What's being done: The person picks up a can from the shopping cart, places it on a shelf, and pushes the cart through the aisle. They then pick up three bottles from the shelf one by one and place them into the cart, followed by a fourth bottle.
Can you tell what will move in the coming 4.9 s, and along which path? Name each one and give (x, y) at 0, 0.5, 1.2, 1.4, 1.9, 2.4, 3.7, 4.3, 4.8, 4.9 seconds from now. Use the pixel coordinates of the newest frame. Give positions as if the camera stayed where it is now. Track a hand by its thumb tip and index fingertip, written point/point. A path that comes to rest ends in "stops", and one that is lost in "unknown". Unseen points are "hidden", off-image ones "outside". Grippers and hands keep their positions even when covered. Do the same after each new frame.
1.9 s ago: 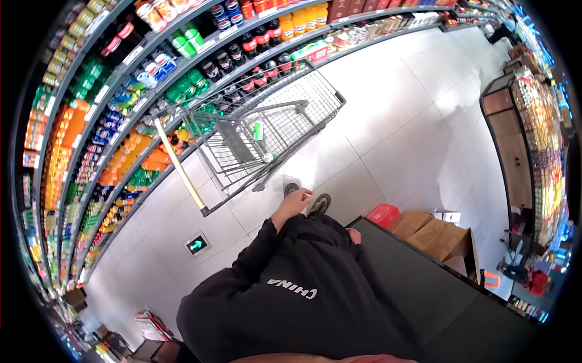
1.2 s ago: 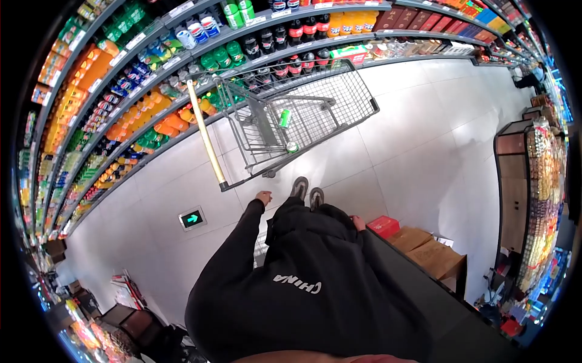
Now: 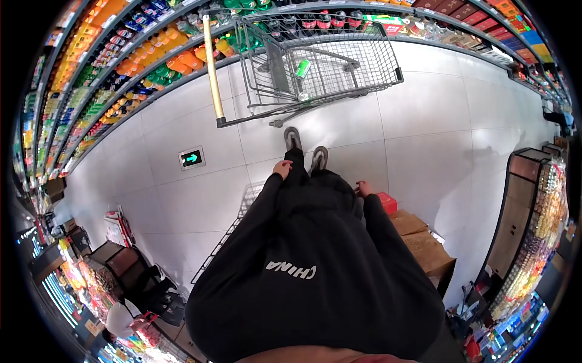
green drink can: (303, 68) (303, 68) (303, 68) (303, 68) (303, 68) (304, 67) (313, 7) outside outside outside
left hand: (288, 163)/(291, 162) (293, 141)/(294, 138) (318, 96)/(321, 93) (324, 73)/(325, 73) (306, 74)/(303, 71) (308, 71)/(298, 63) (324, 16)/(303, 5) outside outside outside
right hand: (358, 182)/(353, 182) (343, 144)/(338, 144) (335, 82)/(328, 82) (342, 69)/(335, 69) (328, 71)/(327, 75) (312, 64)/(315, 66) (307, 4)/outside outside outside outside

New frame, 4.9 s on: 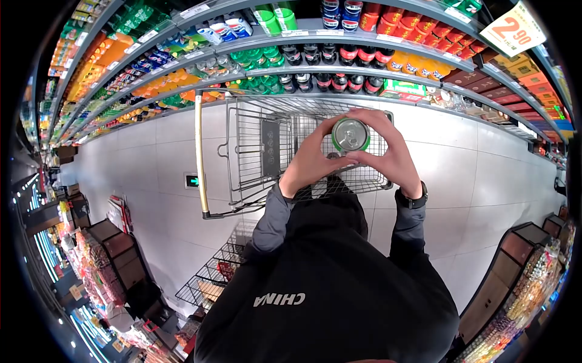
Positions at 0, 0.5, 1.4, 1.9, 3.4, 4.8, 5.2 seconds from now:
green drink can: (350, 136) (354, 105) (305, 23) (302, 17) (300, 24) hidden hidden
left hand: (356, 162)/(344, 118) (360, 132)/(343, 94) (311, 37)/(299, 22) (310, 29)/(299, 19) (304, 25)/(300, 19) (296, 175)/(291, 174) (296, 179)/(287, 177)
right hand: (352, 156)/(353, 117) (353, 124)/(359, 86) (302, 28)/(308, 12) (300, 21)/(307, 6) (304, 15)/(311, 7) (305, 166)/(304, 163) (297, 176)/(290, 167)

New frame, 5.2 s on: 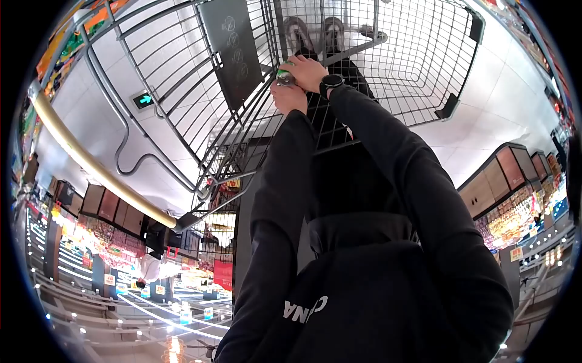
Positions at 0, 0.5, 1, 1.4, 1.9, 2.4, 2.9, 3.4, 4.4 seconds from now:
green drink can: (286, 76) (288, 74) (327, 57) (343, 57) (363, 43) hidden hidden hidden hidden
left hand: (292, 83)/(276, 81) (290, 82)/(279, 73) (324, 81)/(309, 55) (343, 74)/(324, 42) (366, 65)/(340, 32) unknown
right hand: (294, 79)/(279, 65) (293, 80)/(288, 66) (330, 68)/(333, 45) (347, 67)/(353, 42) (366, 56)/(380, 24) unknown

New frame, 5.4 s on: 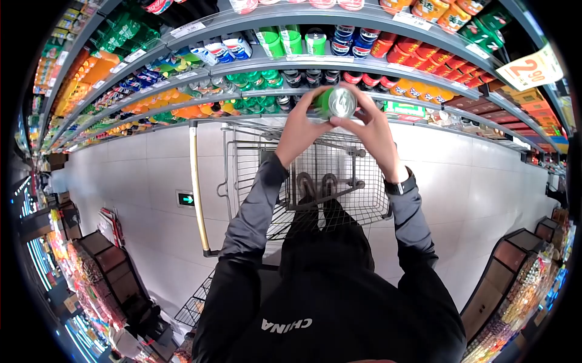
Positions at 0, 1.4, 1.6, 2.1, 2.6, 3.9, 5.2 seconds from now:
green drink can: (336, 103) (314, 31) (315, 29) (319, 30) (317, 33) hidden (313, 31)
left hand: (336, 124)/(327, 90) (323, 40)/(306, 30) (323, 38)/(305, 30) (320, 38)/(303, 31) (319, 48)/(305, 34) (326, 199)/(326, 197) (275, 284)/(278, 285)
right hand: (336, 122)/(342, 87) (312, 36)/(318, 34) (314, 35)/(318, 37) (320, 42)/(317, 32) (318, 42)/(321, 33) (363, 211)/(359, 211) (337, 248)/(337, 246)

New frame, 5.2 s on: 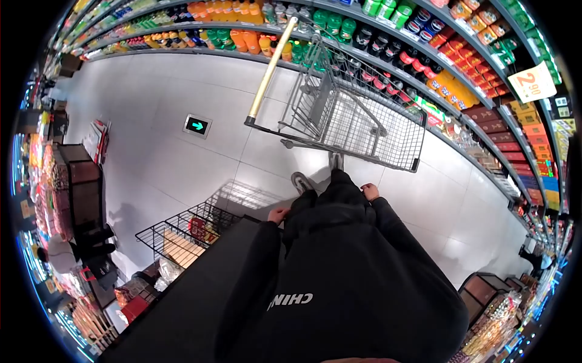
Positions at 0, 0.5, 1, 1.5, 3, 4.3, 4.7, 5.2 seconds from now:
wire shopping cart: (344, 109) (344, 109) (344, 109) (344, 109) (338, 79) (349, 86) (372, 100) (414, 136)
left hand: (289, 207)/(289, 212) (284, 216)/(285, 217) (254, 179)/(259, 181) (220, 161)/(222, 173) (230, 58)/(233, 60) (291, 34)/(292, 38) (309, 42)/(310, 46) (364, 68)/(366, 72)
right hand: (362, 186)/(360, 187) (338, 177)/(338, 179) (319, 161)/(320, 162) (299, 160)/(302, 163) (253, 106)/(259, 109) (258, 101)/(261, 102) (283, 112)/(286, 114) (352, 149)/(355, 149)

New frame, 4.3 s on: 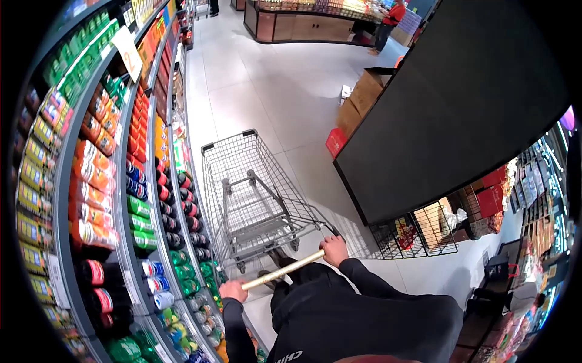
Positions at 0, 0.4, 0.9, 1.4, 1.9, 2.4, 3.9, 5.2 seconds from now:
wire shopping cart: (255, 204) (250, 179) (249, 134) (243, 105) (240, 86) (250, 73) (251, 42) (255, 45)
left hand: (243, 289)/(245, 285) (241, 265)/(242, 262) (230, 203)/(231, 200) (224, 160)/(219, 157) (213, 118)/(211, 122) (213, 90)/(213, 95) (226, 49)/(223, 51) (228, 40)/(227, 41)
right hand: (325, 251)/(323, 250) (318, 227)/(317, 224) (301, 166)/(299, 164) (286, 139)/(284, 137) (275, 119)/(275, 118) (273, 98)/(274, 95) (250, 70)/(252, 70) (226, 57)/(228, 60)

